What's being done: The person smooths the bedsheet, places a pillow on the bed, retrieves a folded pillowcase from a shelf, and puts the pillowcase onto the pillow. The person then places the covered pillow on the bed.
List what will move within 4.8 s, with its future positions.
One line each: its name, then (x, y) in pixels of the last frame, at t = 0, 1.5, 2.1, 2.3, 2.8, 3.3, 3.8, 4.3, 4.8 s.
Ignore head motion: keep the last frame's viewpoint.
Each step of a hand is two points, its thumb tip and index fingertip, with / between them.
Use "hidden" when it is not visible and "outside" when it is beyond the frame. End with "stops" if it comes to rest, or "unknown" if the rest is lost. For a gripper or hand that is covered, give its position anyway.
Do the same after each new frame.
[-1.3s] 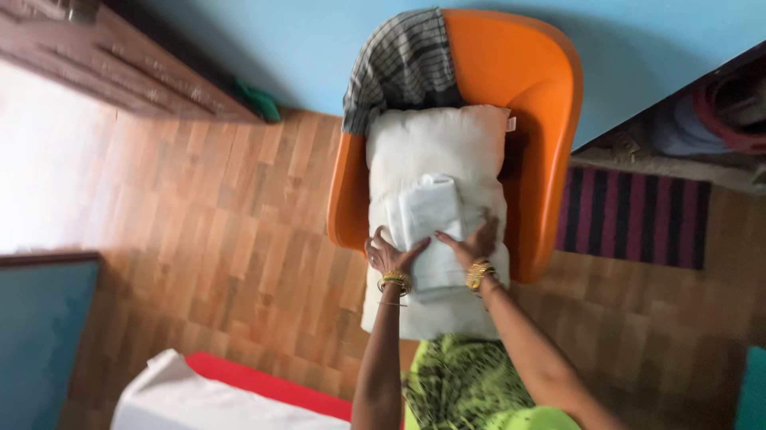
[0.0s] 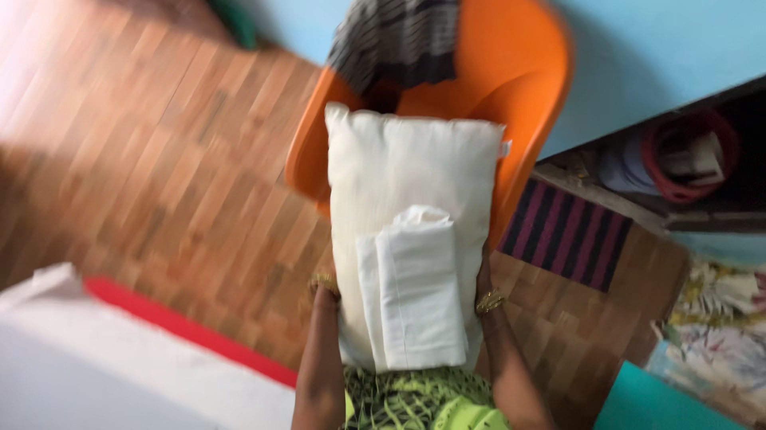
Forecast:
cream pillow: (410, 233) (245, 409) outside outside outside outside outside outside outside
cream pillow: hidden hidden (152, 415) (139, 429) stops
white pillowcase: (420, 293) (296, 371) outside outside outside outside outside outside outside
off-white folded pillowcase: (369, 293) (312, 429) outside outside outside outside outside outside outside
left hand: (331, 236)/(339, 237) outside outside outside outside outside outside outside outside
right hand: (490, 242)/(464, 238) (214, 331)/(222, 341) outside outside outside outside (212, 429)/(202, 426) outside outside

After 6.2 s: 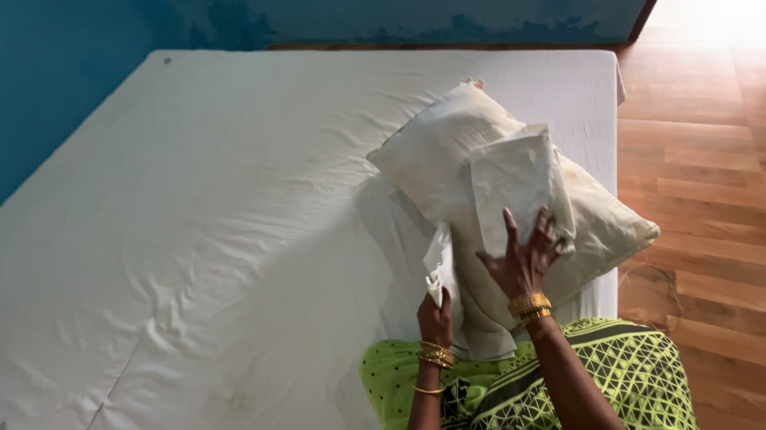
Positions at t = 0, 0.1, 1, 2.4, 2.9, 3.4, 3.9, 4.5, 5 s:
cream pillow: (509, 197) (509, 197) (513, 193) (468, 158) stops
white pillowcase: (443, 269) (448, 263) (419, 300) (453, 259) (439, 275) (430, 276) (434, 291) (403, 311) (381, 324)
off-white folded pillowcase: (521, 191) (513, 180) (296, 256) stops
left hand: (443, 289)/(444, 282) (450, 286)/(446, 274) (410, 303)/(392, 298) (394, 280)/(392, 266) (347, 260)/(352, 256) (440, 284)/(425, 267) (333, 297)/(340, 286) (317, 297)/(335, 290) (321, 338)/(348, 324)
right hand: (479, 253)/(509, 211) (491, 231)/(502, 203) (486, 287)/(472, 262) (516, 259)/(512, 248) (513, 259)/(497, 252) (465, 275)/(455, 276) (539, 256)/(525, 248) (467, 271)/(481, 289) (435, 230)/(438, 237)

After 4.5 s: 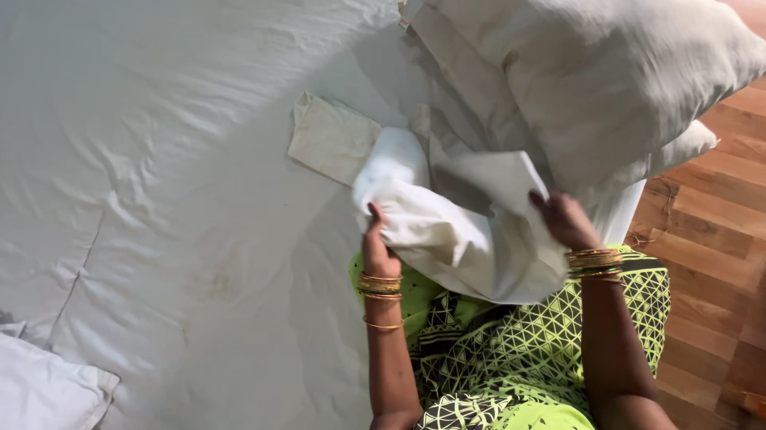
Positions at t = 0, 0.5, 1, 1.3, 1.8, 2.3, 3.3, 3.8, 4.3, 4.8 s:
cream pillow: (604, 66) (604, 66) (604, 66) (604, 66) (604, 66) (604, 66) (552, 182) (552, 193) (529, 209) (545, 258)
white pillowcase: (461, 233) (360, 279) (331, 137) (320, 153) (340, 127) (442, 95) (343, 166) (337, 153) (301, 105) (301, 105)
left hand: (372, 208)/(386, 202) (372, 250)/(398, 238) (393, 259)/(411, 224) (462, 206)/(488, 203) (462, 227)/(428, 179) (476, 273)/(472, 215) (433, 202)/(462, 214) (461, 205)/(463, 198) (413, 203)/(426, 194) (425, 232)/(431, 215)
right hand: (533, 198)/(542, 218) (520, 146)/(516, 155) outside/(387, 6) (465, 134)/(468, 142) (468, 140)/(462, 138) (495, 143)/(508, 120) (546, 212)/(549, 182) (479, 176)/(475, 160) (574, 176)/(559, 166) (463, 144)/(470, 164)

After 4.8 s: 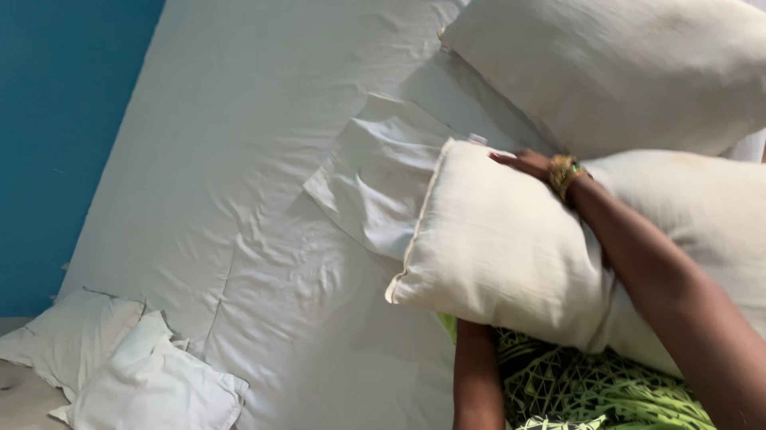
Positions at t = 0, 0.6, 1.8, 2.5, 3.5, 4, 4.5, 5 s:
cream pillow: (604, 257) (647, 230) (655, 187) (631, 214) (733, 261) outside outside outside
white pillowcase: (373, 173) (373, 173) (373, 173) (373, 173) (425, 167) (488, 159) (657, 126) outside
left hand: (473, 249)/(474, 229) (498, 219)/(443, 208) (468, 183)/(462, 170) (492, 215)/(465, 187) (483, 215)/(471, 199) (458, 187)/(469, 180) (514, 172)/(538, 134) (550, 186)/(561, 168)
right hand: (493, 153)/(502, 169) (551, 123)/(573, 90) (528, 174)/(530, 152) (501, 242)/(507, 183) (573, 238)/(577, 187) (598, 285)/(564, 242) (650, 260)/(594, 227) (635, 156)/(615, 130)

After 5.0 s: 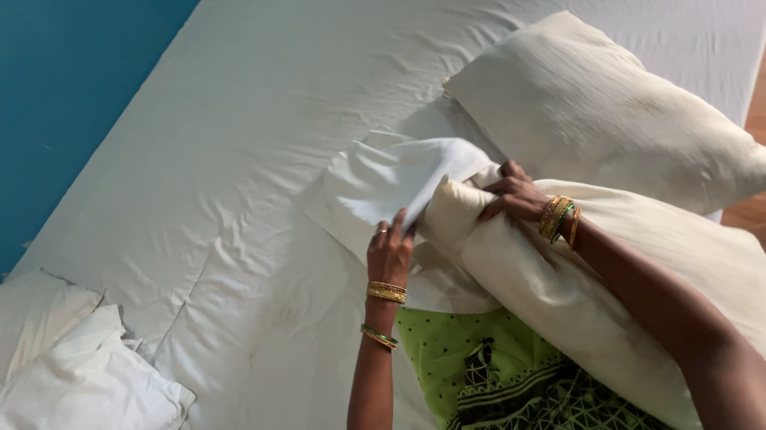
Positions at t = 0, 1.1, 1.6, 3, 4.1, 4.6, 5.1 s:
cream pillow: (604, 287) (558, 199) (565, 202) (578, 235) (560, 202) (584, 216) (633, 215)
white pillowcase: (389, 197) (378, 154) (404, 151) (412, 168) (427, 133) (446, 150) (535, 95)
left hand: (401, 238)/(410, 223) (391, 202)/(383, 186) (451, 219)/(450, 206) (474, 163)/(466, 139) (519, 91)/(520, 83) (545, 104)/(542, 101) (632, 145)/(631, 128)
right hand: (484, 221)/(479, 196) (431, 232)/(412, 191) (435, 188)/(434, 183) (500, 172)/(522, 148) (509, 149)/(516, 144) (514, 177)/(513, 157) (594, 137)/(602, 138)

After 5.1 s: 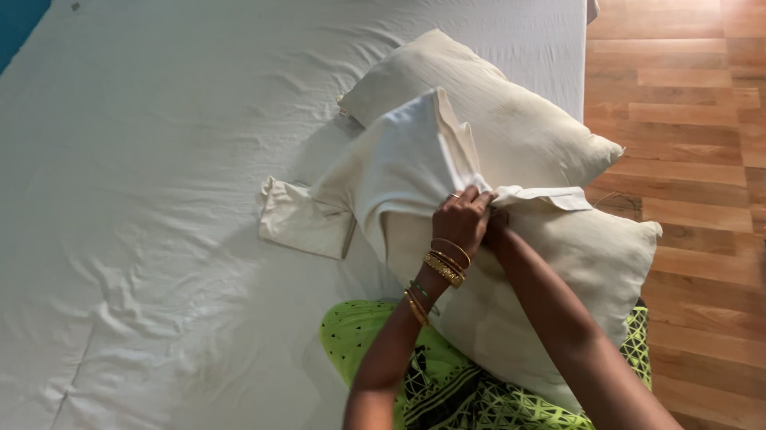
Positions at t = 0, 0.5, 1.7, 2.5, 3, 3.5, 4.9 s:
cream pillow: (509, 263) (498, 269) (526, 263) (516, 250) (512, 251) (506, 262) (514, 245)
white pillowcase: (405, 167) (407, 180) (428, 179) (419, 179) (415, 179) (407, 178) (425, 166)
left hand: (492, 206)/(489, 190) (386, 249)/(365, 240) (399, 253)/(379, 243) (416, 283)/(411, 290) (408, 249)/(389, 229) (429, 212)/(425, 185) (403, 250)/(387, 245)
right hand: (466, 195)/(472, 195) (462, 193)/(474, 189) (415, 232)/(426, 209) (393, 245)/(403, 223) (429, 209)/(453, 176) (441, 200)/(468, 187) (443, 216)/(460, 200)

